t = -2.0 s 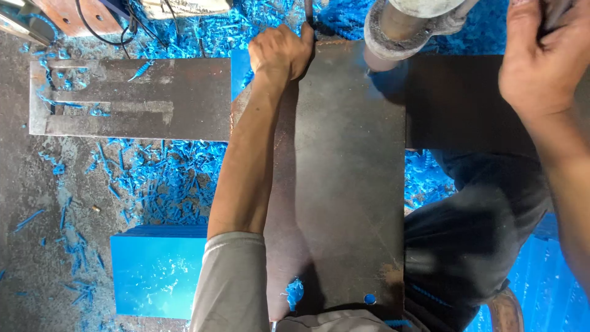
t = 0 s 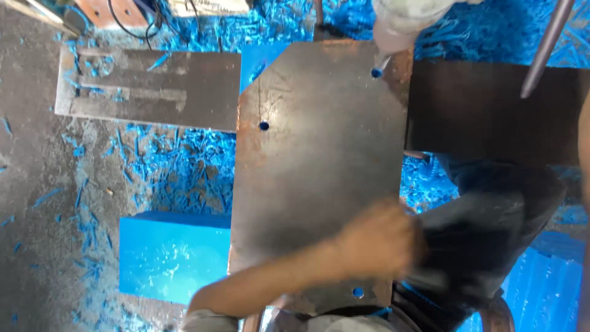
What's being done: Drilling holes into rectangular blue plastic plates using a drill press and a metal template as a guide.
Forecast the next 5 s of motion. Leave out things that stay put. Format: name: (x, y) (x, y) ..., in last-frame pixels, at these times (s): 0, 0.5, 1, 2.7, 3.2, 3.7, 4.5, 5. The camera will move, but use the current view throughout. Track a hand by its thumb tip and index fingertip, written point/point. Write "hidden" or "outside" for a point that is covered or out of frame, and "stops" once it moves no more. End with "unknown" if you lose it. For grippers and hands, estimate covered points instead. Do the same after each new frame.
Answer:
rusty metal template plate with holes: (318, 171) (299, 177) (301, 191) (350, 208) (533, 271) outside (555, 231) (555, 231)
blue plastic plate with drilled holes: (258, 60) (272, 53) (314, 66) (296, 97) (296, 97) (296, 97) (296, 97) (280, 167)
left hand: (406, 255)/(397, 236) (324, 330)/outside (239, 290)/(229, 282) (214, 266)/(196, 234) (544, 175)/(511, 137) outside outside (205, 208)/(179, 200)

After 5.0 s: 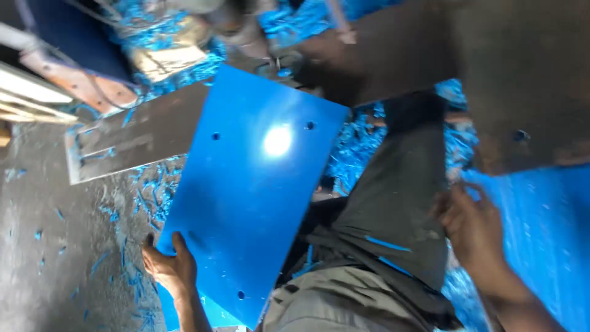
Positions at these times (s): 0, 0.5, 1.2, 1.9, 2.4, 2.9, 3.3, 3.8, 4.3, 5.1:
blue plastic plate with drilled holes: (249, 189) (237, 194) (524, 177) outside outside outside outside hidden hidden hidden
undrilled blue plastic plate: (258, 270) (258, 270) (258, 270) (258, 270) (258, 270) (258, 270) (258, 270) (258, 270) (164, 327) outside
left hand: (176, 232)/(153, 229) (170, 162)/(173, 178) (537, 51)/(485, 60) outside outside/(531, 319) outside (343, 239)/(349, 226) (248, 327)/(252, 326) (253, 311)/(262, 303) outside
right hand: (449, 191)/(447, 184) (262, 219)/(269, 212) (582, 260)/(549, 250) outside outside unknown

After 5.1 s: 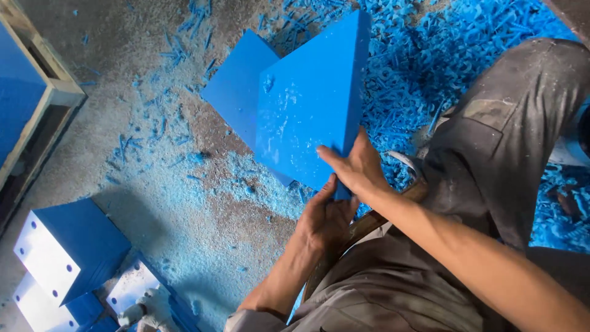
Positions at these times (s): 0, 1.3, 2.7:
undrilled blue plastic plate: (309, 106) outside (583, 209)
left hand: (329, 179)/(343, 179) (365, 160)/(368, 151) outside
right hand: (323, 151)/(339, 132) outside outside

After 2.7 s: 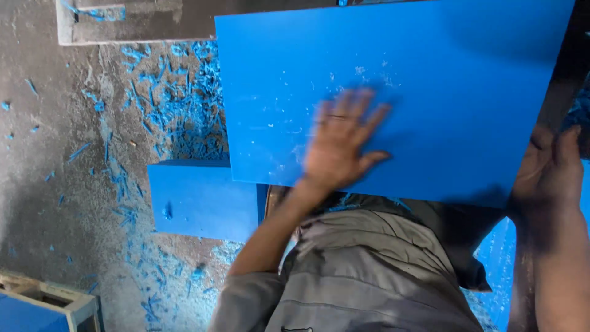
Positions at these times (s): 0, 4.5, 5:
rusty metal template plate with holes: hidden outside (404, 119)
left hand: (383, 155)/(382, 107) outside (264, 117)/(252, 117)

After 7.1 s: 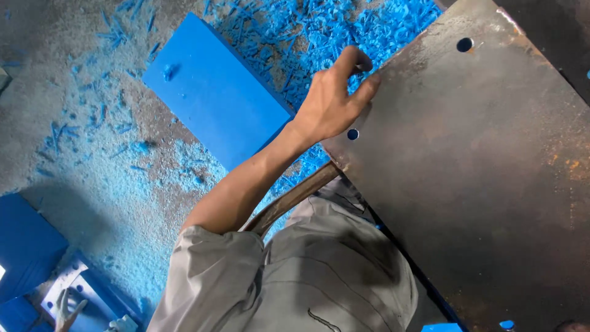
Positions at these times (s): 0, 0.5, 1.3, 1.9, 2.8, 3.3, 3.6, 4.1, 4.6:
rusty metal template plate with holes: (484, 171) (487, 171) (478, 187) (477, 177) (476, 175) (509, 172) (469, 192) (472, 166) (468, 167)
undrilled blue plastic plate: hidden (413, 276) (587, 131) outside outside outside outside (458, 15) (460, 30)
left hand: (374, 81)/(360, 65) (389, 82)/(370, 67) (404, 87)/(391, 42) (414, 88)/(390, 64) (415, 83)/(400, 54) (411, 66)/(405, 44) (377, 67)/(378, 65) (387, 74)/(374, 90) (350, 120)/(354, 102)

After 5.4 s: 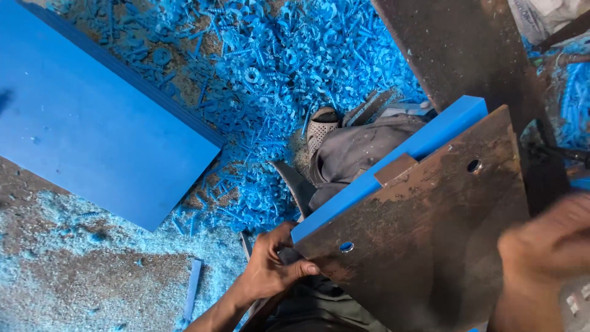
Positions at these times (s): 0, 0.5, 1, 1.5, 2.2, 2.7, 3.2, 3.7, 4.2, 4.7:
rusty metal template plate with holes: (433, 235) (425, 229) (461, 240) (459, 254) (457, 236) (447, 225) (451, 243) (513, 274) (461, 242) (523, 294)
undrilled blue plastic plate: (406, 157) (404, 134) (429, 102) outside outside (587, 274) (579, 285) outside (577, 276) outside
left hand: (318, 270)/(309, 245) (303, 245)/(298, 221) (374, 312)/(372, 282) outside (403, 328)/(413, 329) (397, 323)/(406, 326) (409, 331)/(431, 329) outside/(521, 324) outside/(538, 192) (557, 275)/(581, 251)
right hand: (519, 164)/(574, 141) (519, 159)/(556, 126) (577, 278)/(587, 271) (552, 235)/(561, 229) outside outside/(503, 324) (545, 316)/(532, 303) outside (528, 289)/(514, 282) outside

